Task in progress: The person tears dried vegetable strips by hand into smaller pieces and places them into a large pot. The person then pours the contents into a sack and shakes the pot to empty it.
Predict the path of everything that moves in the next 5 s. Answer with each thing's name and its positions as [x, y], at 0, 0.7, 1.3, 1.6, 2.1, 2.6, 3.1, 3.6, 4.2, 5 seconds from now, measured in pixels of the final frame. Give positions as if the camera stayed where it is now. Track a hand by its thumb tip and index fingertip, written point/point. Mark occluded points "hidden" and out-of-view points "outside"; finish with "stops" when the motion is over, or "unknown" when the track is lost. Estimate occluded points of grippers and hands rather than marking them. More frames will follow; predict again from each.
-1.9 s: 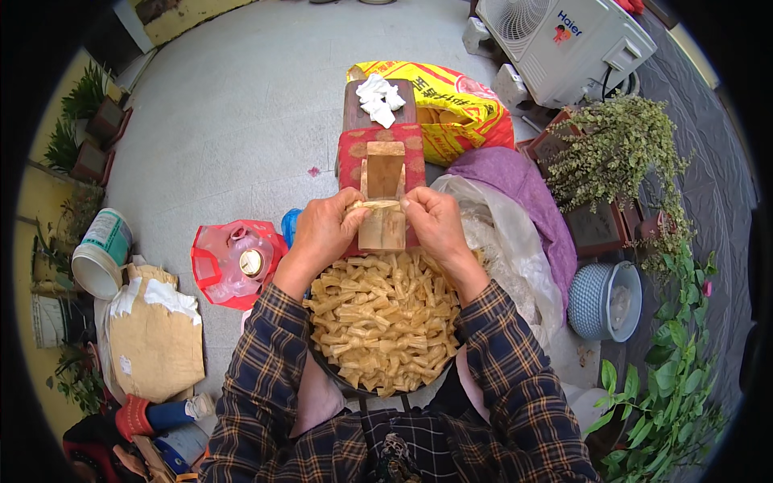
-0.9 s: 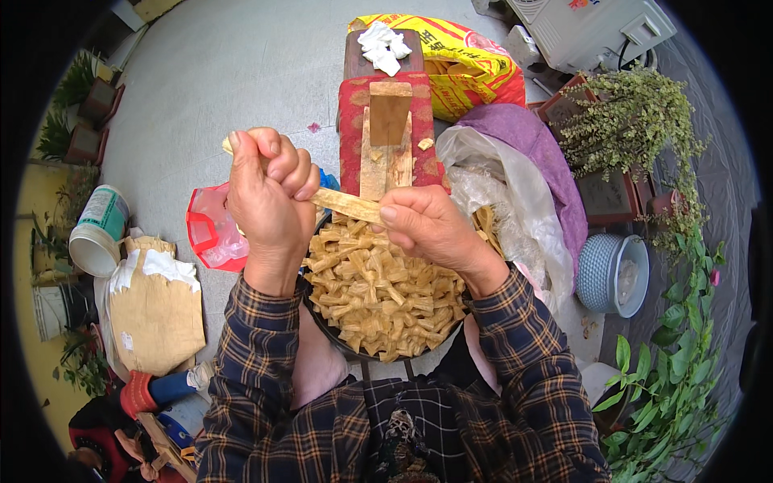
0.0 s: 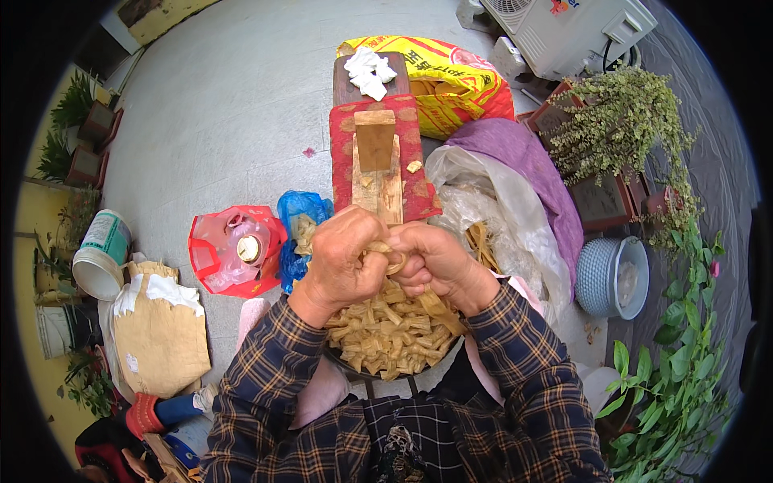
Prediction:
tan dried strip: [389, 257] [395, 245] [395, 250] [394, 240] [390, 235] [394, 249] [386, 250] [371, 184] [351, 225] [378, 228]
left hand: [372, 244]/[374, 244] [374, 241]/[368, 243] [363, 243]/[345, 275] [376, 231]/[360, 260] [369, 230]/[355, 256] [365, 254]/[357, 266] [375, 264]/[367, 258] [359, 191]/[354, 184] [333, 197]/[369, 211] [368, 241]/[384, 216]
right hand: [392, 240]/[402, 259] [419, 248]/[407, 248] [419, 249]/[412, 248] [414, 243]/[403, 243] [407, 237]/[413, 235] [424, 243]/[423, 246] [408, 244]/[419, 246] [393, 178]/[400, 189] [367, 225]/[365, 247] [382, 230]/[378, 238]

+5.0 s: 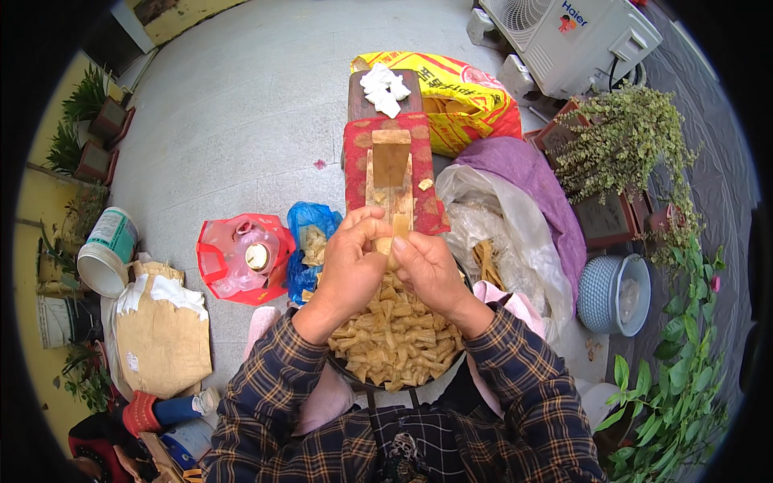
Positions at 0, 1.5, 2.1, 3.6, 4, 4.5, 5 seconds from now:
tan dried strip: [389, 242] [395, 252] [410, 262] [401, 256] [348, 273] [395, 271] [401, 289]
left hand: [379, 254]/[395, 231] [402, 262]/[380, 285] [382, 271]/[361, 297] [364, 244]/[417, 209] [252, 202]/[291, 223] [401, 246]/[416, 231] [388, 276]/[394, 272]
right hand: [393, 244]/[389, 252] [416, 248]/[407, 246] [442, 254]/[443, 259] [406, 267]/[399, 302] [377, 290]/[370, 306] [392, 271]/[403, 261] [406, 269]/[409, 285]

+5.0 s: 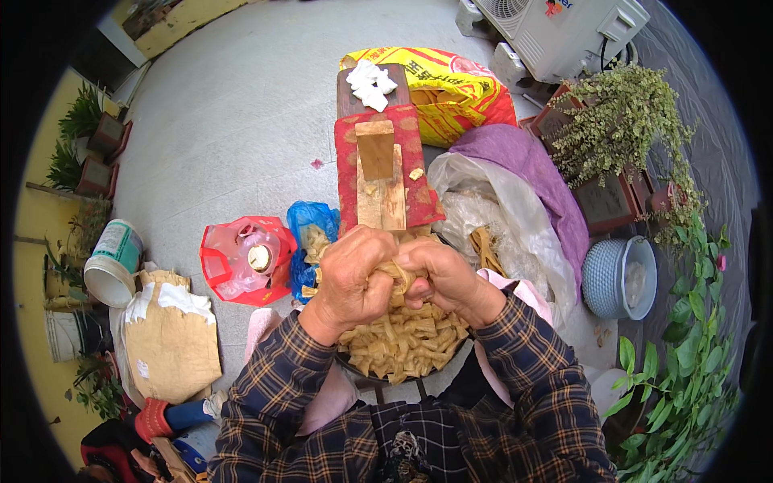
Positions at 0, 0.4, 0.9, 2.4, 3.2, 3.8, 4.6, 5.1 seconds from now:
tan dried strip: [395, 278] [391, 256] [394, 250] [399, 247] [399, 263] [402, 277] [394, 224] [374, 188]
left hand: [380, 266]/[386, 261] [381, 250]/[373, 253] [394, 261]/[385, 254] [388, 260]/[383, 249] [371, 266]/[359, 285] [403, 285]/[380, 246] [379, 234]/[365, 232] [366, 194]/[360, 191]
right hand: [399, 258]/[402, 274] [400, 265]/[397, 263] [407, 232]/[404, 255] [423, 228]/[404, 240] [428, 256]/[412, 242] [420, 264]/[427, 271] [417, 221]/[420, 222] [398, 182]/[400, 190]

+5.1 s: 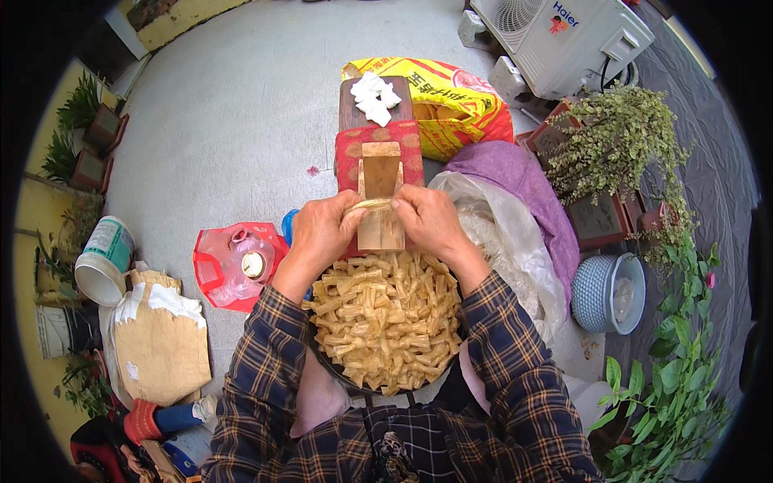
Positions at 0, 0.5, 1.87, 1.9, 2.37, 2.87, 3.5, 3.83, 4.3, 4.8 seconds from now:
tan dried strip: [374, 205] [414, 234] hidden hidden hidden hidden hidden hidden hidden hidden
tan dried strip: hidden hidden hidden hidden hidden [495, 274] [531, 311] [525, 321] [471, 309] [479, 391]
left hand: [366, 211]/[360, 207] [345, 226]/[366, 252] [397, 333]/[386, 329] [400, 324]/[390, 319] [392, 325]/[393, 304] [394, 338]/[397, 316] [411, 344]/[407, 314] [500, 300]/[506, 278] [445, 283]/[463, 269] [413, 278]/[480, 387]
right hand: [399, 201]/[400, 207] [437, 210]/[405, 226] [481, 272]/[475, 273] [484, 264]/[478, 264] [456, 283]/[458, 277] [502, 270]/[502, 263] [560, 283]/[559, 262] [525, 283]/[517, 283] [621, 212]/[620, 212] [539, 280]/[451, 284]

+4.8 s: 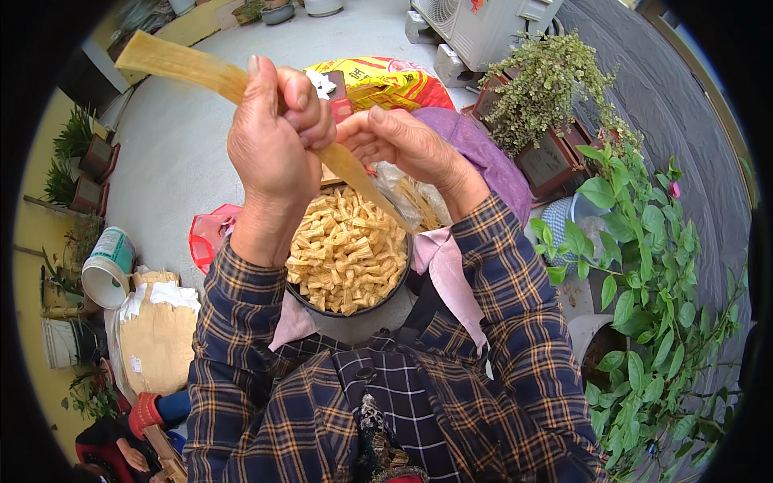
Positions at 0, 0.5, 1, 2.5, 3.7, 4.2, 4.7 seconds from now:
tan dried strip: [308, 130] [262, 97] [310, 41] [415, 179] [360, 193] [339, 177] [345, 193]
right hand: [369, 109]/[335, 142] [401, 150]/[401, 161] [473, 27]/[476, 30] [328, 199]/[329, 188] [337, 177]/[329, 186] [355, 185]/[358, 185] [340, 193]/[347, 195]

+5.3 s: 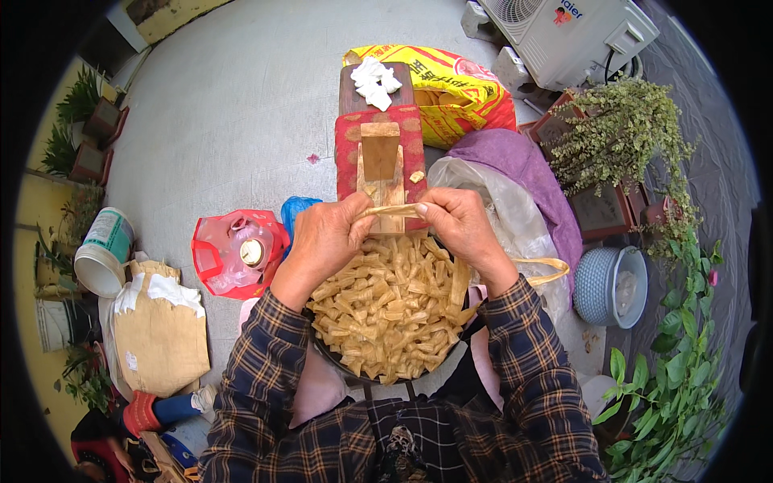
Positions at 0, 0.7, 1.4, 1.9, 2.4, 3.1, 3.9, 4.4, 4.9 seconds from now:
tan dried strip: [402, 211] [394, 206] [380, 255] [384, 265] [386, 258] [393, 260] [393, 262] [379, 191] [347, 232]
left hand: [374, 219]/[362, 215] [381, 251]/[371, 234] [369, 256]/[382, 215] [368, 252]/[367, 250] [358, 245]/[358, 245] [344, 266]/[336, 286] [373, 277]/[359, 276] [361, 198]/[355, 191] [313, 189]/[342, 213]
right hand: [421, 208]/[426, 214] [401, 199]/[409, 223] [367, 260]/[370, 239] [387, 247]/[396, 265] [404, 260]/[393, 260] [432, 257]/[429, 258] [424, 256]/[428, 254] [406, 189]/[411, 194] [363, 239]/[361, 260]

